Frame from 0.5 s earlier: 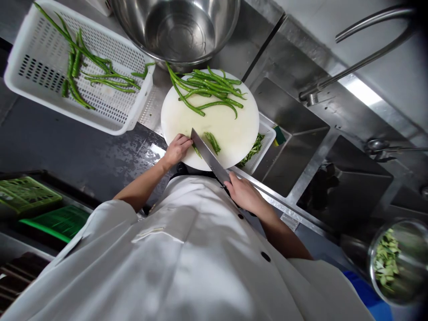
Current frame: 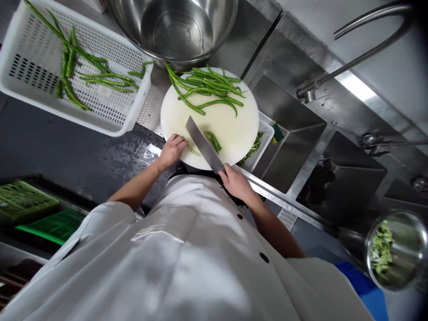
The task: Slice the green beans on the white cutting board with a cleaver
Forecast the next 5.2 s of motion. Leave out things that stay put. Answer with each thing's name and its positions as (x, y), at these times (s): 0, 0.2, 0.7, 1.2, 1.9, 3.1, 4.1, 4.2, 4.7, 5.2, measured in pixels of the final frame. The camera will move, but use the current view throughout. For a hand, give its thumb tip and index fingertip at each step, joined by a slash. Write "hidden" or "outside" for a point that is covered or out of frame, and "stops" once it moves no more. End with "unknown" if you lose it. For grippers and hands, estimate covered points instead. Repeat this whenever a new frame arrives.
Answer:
steel cleaver: (205, 145) (204, 153) (206, 147) (232, 145) (221, 154) (199, 131) (191, 127) (193, 129) (222, 145) (210, 146)
short green bean piece: (191, 149) (190, 147) (187, 140) hidden hidden hidden hidden hidden hidden hidden
long green bean: (189, 104) (189, 104) (189, 104) (189, 118) (188, 132) (180, 127) (178, 123) (177, 122) (199, 138) (197, 139)
left hand: (186, 145)/(190, 146) (186, 145)/(190, 146) (179, 123)/(183, 125) (190, 119)/(194, 120) (195, 140)/(200, 138) (189, 135)/(192, 136) (185, 135)/(189, 137) (181, 130)/(186, 131) (192, 136)/(197, 137) (194, 139)/(197, 142)
right hand: (221, 172)/(222, 169) (222, 179)/(223, 177) (220, 173)/(218, 173) (239, 169)/(238, 171) (240, 178)/(239, 174) (215, 154)/(215, 152) (207, 153)/(207, 152) (207, 152)/(207, 152) (236, 172)/(237, 169) (225, 173)/(225, 170)

